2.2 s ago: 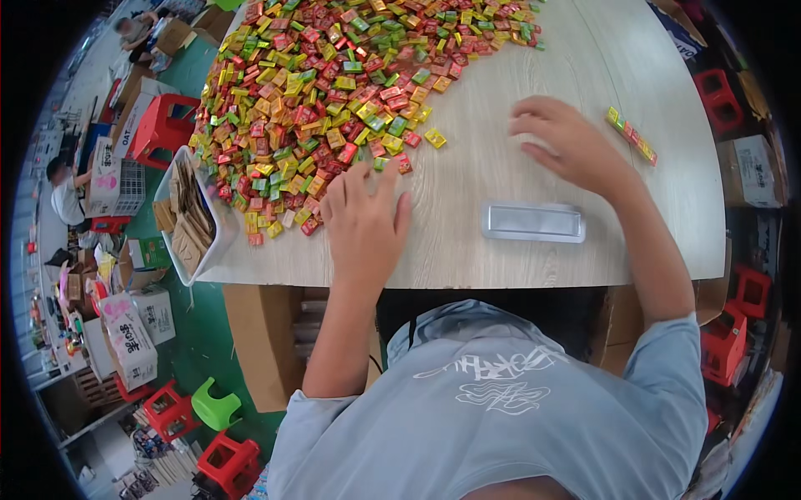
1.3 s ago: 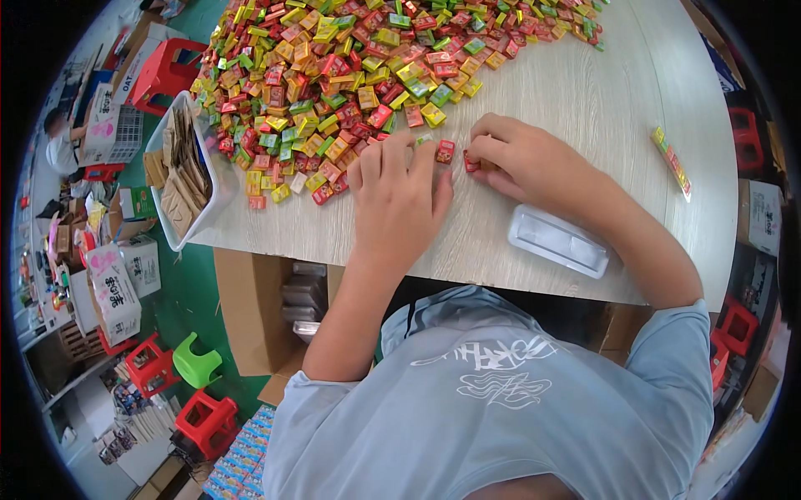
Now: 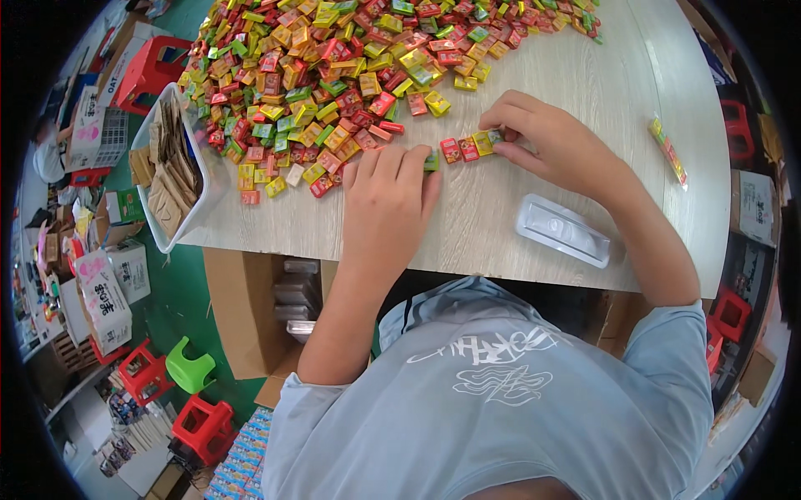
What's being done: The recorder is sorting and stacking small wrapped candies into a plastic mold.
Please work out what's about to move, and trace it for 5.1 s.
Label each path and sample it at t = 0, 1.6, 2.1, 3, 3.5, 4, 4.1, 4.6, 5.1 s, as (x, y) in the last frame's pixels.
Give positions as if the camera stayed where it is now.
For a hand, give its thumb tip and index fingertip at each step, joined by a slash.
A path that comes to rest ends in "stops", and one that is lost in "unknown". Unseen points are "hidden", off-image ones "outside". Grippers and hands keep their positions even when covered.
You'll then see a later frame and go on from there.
red wrapped candy: (451, 150) (454, 148) (444, 157) (424, 172) (424, 170) (429, 168) (435, 166) hidden hidden
red wrapped candy: (468, 149) (468, 149) (472, 159) (460, 161) (460, 161) (460, 161) (460, 161) (481, 158) (576, 206)
yellow wrapped candy: (483, 144) (489, 158) (488, 160) (475, 156) (475, 156) (475, 156) (475, 156) (496, 155) (589, 208)
green wrapped candy: (496, 136) (505, 161) (500, 161) (490, 160) (490, 160) (490, 160) (490, 160) (507, 152) (599, 211)
green wrapped candy: (431, 161) hidden hidden (412, 183) (413, 179) hidden hidden hidden hidden
pink wrapped candy: hidden hidden (448, 165) (442, 166) (442, 166) (442, 166) (451, 162) (466, 161) (496, 184)
yellow wrapped candy: hidden hidden hidden hidden (493, 101) (525, 150) (526, 151) (522, 154) (609, 221)
left hand: (431, 179)/(424, 151) (446, 173)/(443, 138) (436, 173)/(438, 153) (430, 189)/(419, 159) (432, 192)/(419, 156) (438, 184)/(431, 146) (442, 182)/(438, 145) (463, 175)/(467, 148) (542, 205)/(562, 180)
right hand: (503, 149)/(488, 129) (490, 174)/(462, 127) (482, 173)/(470, 145) (473, 114)/(454, 91) (485, 110)/(485, 90) (529, 166)/(516, 145) (526, 158)/(513, 126) (508, 169)/(496, 141) (587, 227)/(591, 199)

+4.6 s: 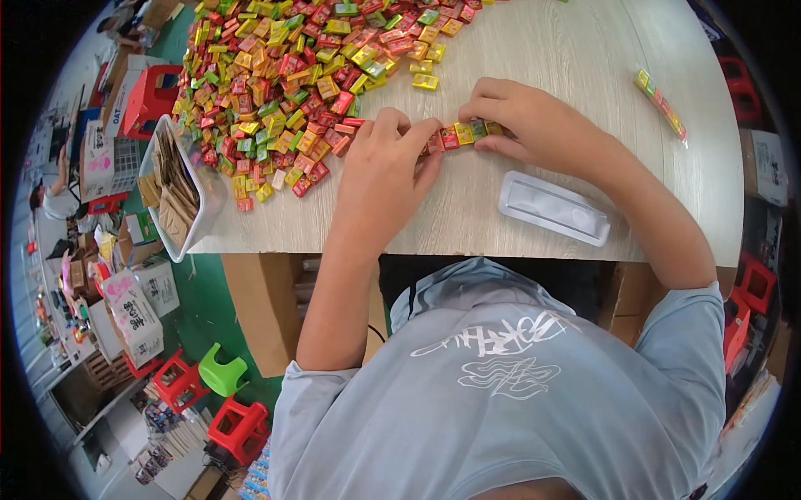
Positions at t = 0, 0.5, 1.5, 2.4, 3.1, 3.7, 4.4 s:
red wrapped candy: (449, 137) (549, 171) (550, 209) (564, 216) hidden hidden hidden
yellow wrapped candy: (464, 132) (565, 172) (564, 214) (578, 222) hidden hidden hidden
green wrapped candy: (478, 127) (580, 174) (575, 217) (588, 223) hidden hidden hidden
pink wrapped candy: (436, 142) (470, 161) (534, 204) (547, 212) hidden hidden hidden
yellow wrapped candy: (494, 127) (594, 184) (588, 218) (600, 224) hidden hidden hidden
yellow wrapped candy: hidden hidden hidden hidden hidden (413, 145) (418, 191)
clear pack of candies: hidden hidden (556, 211) (567, 216) (662, 97) stops
left hand: (437, 157)/(436, 130) (517, 176)/(534, 147) (505, 227)/(523, 180) (500, 229)/(512, 161) (436, 115)/(416, 70) (409, 168)/(410, 147) (423, 202)/(412, 164)
right hand: (484, 145)/(466, 118) (570, 193)/(569, 162) (566, 246)/(578, 217) (583, 245)/(595, 232) (672, 118)/(672, 101) (467, 57)/(457, 44) (459, 188)/(449, 177)

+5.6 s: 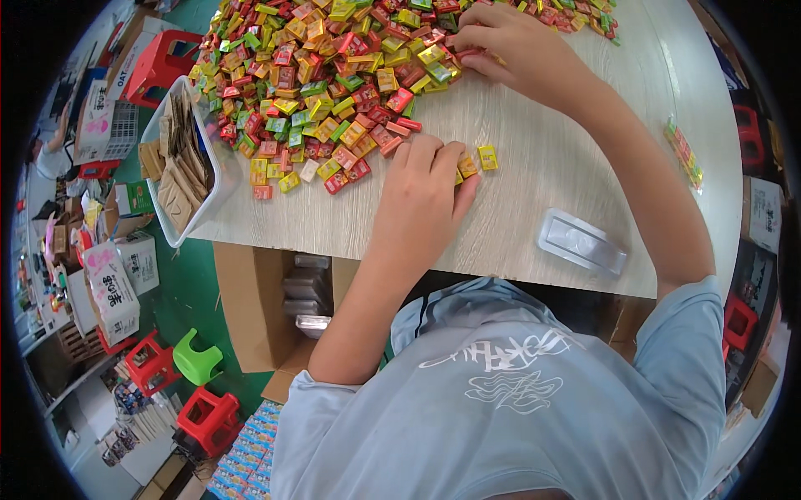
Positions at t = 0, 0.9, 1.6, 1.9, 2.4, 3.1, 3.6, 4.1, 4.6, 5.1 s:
yellow wrapped candy: (457, 176) (452, 175) (454, 175) (455, 175) (466, 169) (474, 162) (477, 159) stops
orange wrapped candy: (467, 164) (464, 164) (466, 163) (465, 163) (477, 159) (485, 157) (488, 156) stops
yellow wrapped candy: (487, 157) (487, 157) (487, 157) (487, 157) (495, 157) (507, 157) stops
red wrapped candy: hidden hidden (534, 134) (535, 136) (503, 138) (513, 157) (517, 156) stops
pink wrapped candy: hidden hidden (554, 131) (559, 130) (523, 143) (530, 156) (533, 156) stops
orange wrapped candy: hidden hidden hidden hidden hidden hidden (504, 67) (538, 101) (554, 149) (549, 156)
yellow wrapped candy: hidden hidden hidden hidden hidden hidden (517, 73) (558, 108) (567, 151) (560, 159)
red wrapped candy: hidden hidden hidden hidden hidden hidden hidden hidden (434, 152) (461, 165)
left hand: (471, 183)/(458, 151) (468, 180)/(457, 149) (470, 178)/(461, 143) (471, 179)/(464, 139) (473, 174)/(473, 143) (478, 174)/(476, 138) (485, 110)/(491, 66) (464, 112)/(463, 82) (433, 173)/(431, 150) (459, 176)/(459, 157)
right hand: (468, 62)/(460, 45) (464, 55)/(468, 45) (547, 146)/(558, 130) (573, 145)/(573, 130) (526, 159)/(508, 134) (517, 152)/(509, 121) (512, 80)/(507, 62) (558, 116)/(548, 87) (560, 159)/(552, 138) (552, 171)/(540, 140)

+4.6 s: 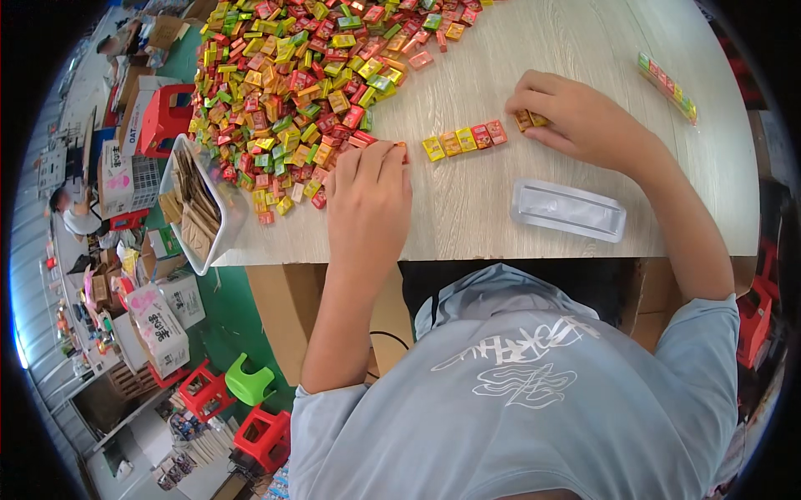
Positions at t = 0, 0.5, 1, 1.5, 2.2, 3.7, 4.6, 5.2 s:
clear plastic mold: (568, 210) (568, 210) (568, 210) (568, 210) (568, 210) (537, 222) (559, 211) (563, 212)
yellow wrapped candy: (433, 149) (446, 150) (444, 149) (459, 144) (541, 201) (540, 212) hidden hidden
orange wrapped candy: (449, 144) (460, 145) (459, 145) (473, 139) (555, 200) (554, 214) hidden hidden
yellow wrapped candy: (466, 140) (474, 139) (473, 139) (486, 134) (569, 202) (569, 215) hidden hidden
red wrapped candy: (481, 136) (489, 136) (488, 135) (499, 132) (584, 205) (582, 217) hidden hidden
pink wrapped candy: (497, 132) (504, 133) (503, 132) (514, 134) (596, 211) hidden hidden hidden
orange wrapped candy: (523, 120) (517, 128) (518, 128) (557, 163) (607, 218) hidden hidden hidden
yellow wrapped candy: (538, 119) (534, 128) hidden hidden (575, 117) (575, 117) (575, 117) (540, 100)
red wrapped candy: (402, 152) (432, 158) (428, 154) hidden hidden (520, 210) hidden hidden
clear pack of candies: hidden hidden hidden hidden (572, 204) (561, 215) (672, 86) (676, 86)
left hand: (406, 172)/(399, 151) (433, 170)/(427, 151) (444, 167)/(434, 125) (480, 154)/(476, 125) (538, 222)/(555, 187) (496, 233)/(498, 181) (505, 235)/(503, 183) (443, 82)/(436, 40)
right hand: (532, 129)/(517, 110) (527, 142)/(505, 115) (538, 138)/(521, 101) (511, 148)/(500, 123) (586, 228)/(594, 196) (593, 238)/(594, 217) (681, 111)/(687, 94) (534, 94)/(536, 84)

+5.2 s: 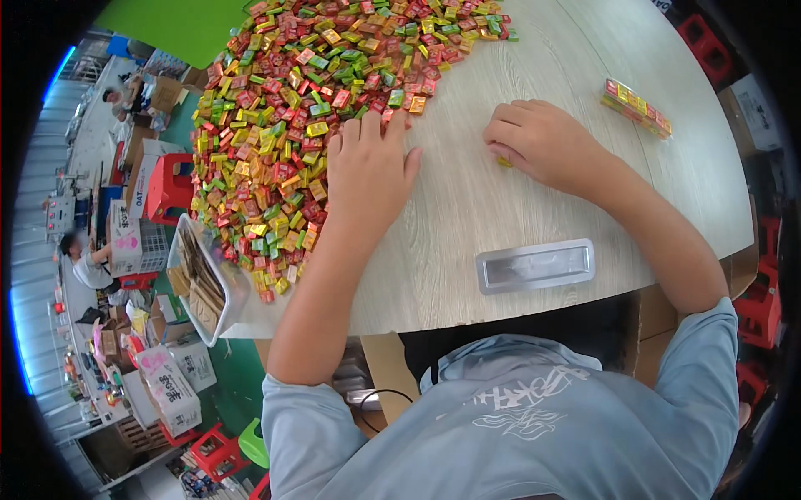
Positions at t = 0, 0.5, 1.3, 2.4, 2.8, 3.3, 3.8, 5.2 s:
yellow wrapped candy: (503, 159) (460, 133) (451, 120) (476, 170) (476, 170) (476, 170) (476, 170) (467, 169)
red wrapped candy: hidden (413, 135) hidden (434, 183) (442, 185) (437, 186) (439, 186) hidden
orange wrapped candy: (417, 105) (417, 105) (423, 114) (446, 175) (451, 181) (449, 181) (449, 181) (441, 178)
red wrapped candy: hidden hidden hidden hidden hidden (434, 87) (452, 95) (494, 162)
left hand: (414, 154)/(402, 115) (412, 175)/(396, 147) (407, 167)/(396, 157) (446, 195)/(433, 168) (451, 198)/(437, 179) (448, 200)/(435, 176) (446, 203)/(439, 170) (452, 191)/(452, 159)
right hand: (499, 152)/(499, 142) (471, 146)/(453, 127) (454, 131)/(432, 116) (404, 104)/(401, 94) (504, 140)/(498, 133) (440, 97)/(437, 86) (469, 96)/(455, 90) (488, 178)/(479, 153)

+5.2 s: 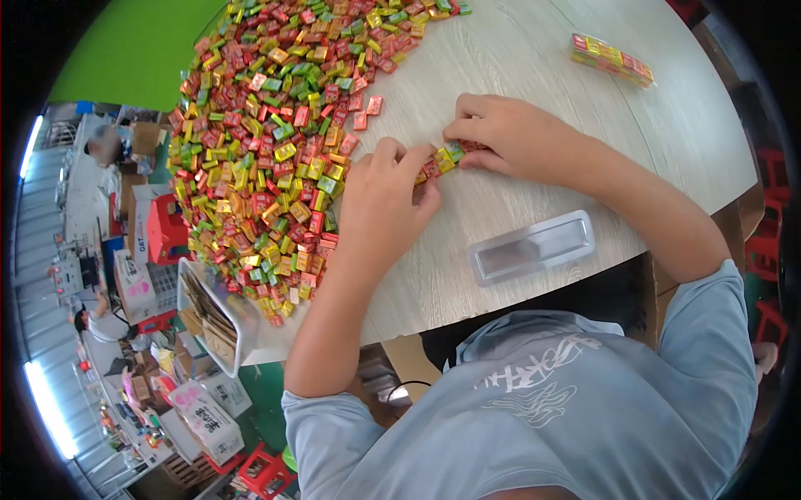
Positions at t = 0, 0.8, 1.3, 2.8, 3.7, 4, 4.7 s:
clear plastic mold: (532, 247) (532, 247) (516, 248) (520, 248) (526, 247) (473, 213) (561, 163)
yellow wrapped candy: (443, 160) (531, 246) (518, 245) hidden hidden hidden hidden
orange wrapped candy: (419, 175) (460, 223) (486, 254) hidden hidden hidden hidden
pink wrapped candy: (431, 169) (516, 250) (501, 250) hidden hidden hidden hidden
green wrapped candy: (456, 150) (545, 240) (532, 238) hidden hidden hidden hidden
red wrapped candy: (471, 146) (555, 233) (544, 228) hidden hidden hidden hidden
clear pack of candies: (612, 61) (612, 61) (612, 61) (612, 61) (609, 57) outside outside
clear pack of candies: hidden (518, 243) (506, 243) (595, 88) (608, 48) outside outside
left hand: (435, 184)/(427, 152) (509, 263)/(511, 232) (482, 277)/(472, 252) (495, 273)/(461, 212) (501, 273)/(479, 224) (461, 255)/(428, 215) (550, 205)/(530, 161)
right hand: (468, 164)/(453, 140) (560, 250)/(551, 224) (558, 261)/(546, 231) (639, 120)/(640, 108) (627, 86)/(631, 57) (581, 17)/outside outside

